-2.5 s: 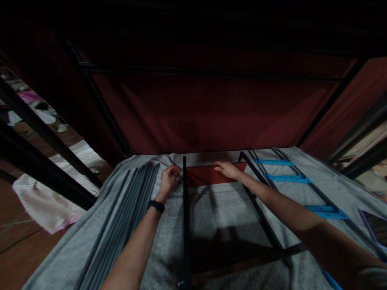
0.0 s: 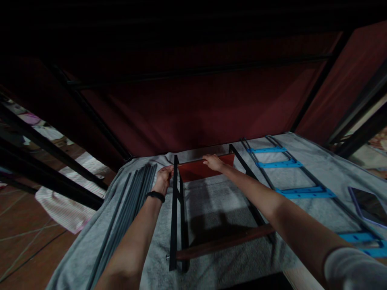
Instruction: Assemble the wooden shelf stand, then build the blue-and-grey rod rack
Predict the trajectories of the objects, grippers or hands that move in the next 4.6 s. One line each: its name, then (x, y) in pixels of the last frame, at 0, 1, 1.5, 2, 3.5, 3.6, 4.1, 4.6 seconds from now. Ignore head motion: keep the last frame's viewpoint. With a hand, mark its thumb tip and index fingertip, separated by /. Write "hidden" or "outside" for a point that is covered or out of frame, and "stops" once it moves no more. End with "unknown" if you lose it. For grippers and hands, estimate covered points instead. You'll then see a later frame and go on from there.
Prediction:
right hand: (204, 163)/(202, 162) (205, 163)/(202, 162) (205, 163)/(203, 162) (205, 163)/(203, 162) (204, 163)/(202, 162) (204, 164)/(202, 160) (214, 164)/(210, 154) (266, 180)/(263, 175)

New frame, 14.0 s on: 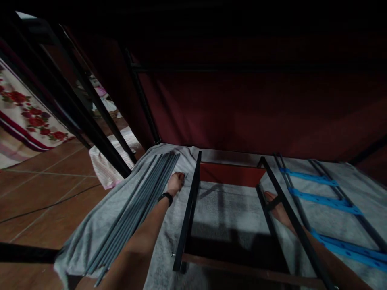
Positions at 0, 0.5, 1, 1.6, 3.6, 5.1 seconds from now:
small silver screw: hidden hidden (201, 165) (297, 200) (269, 165) (270, 168)

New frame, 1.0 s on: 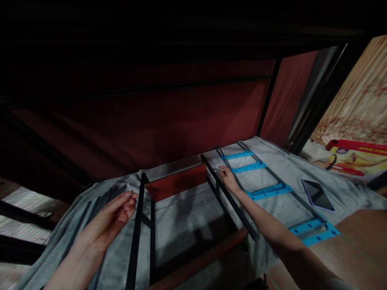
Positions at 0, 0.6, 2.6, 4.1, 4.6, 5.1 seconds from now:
small silver screw: (132, 193) (219, 182) (207, 161) stops
left hand: (131, 198)/(130, 192) (228, 184)/(225, 184) unknown
right hand: (221, 170)/(217, 170) (220, 180)/(214, 179) (209, 163)/(206, 164) (210, 163)/(207, 164) (209, 160)/(208, 166) (209, 159)/(207, 166)

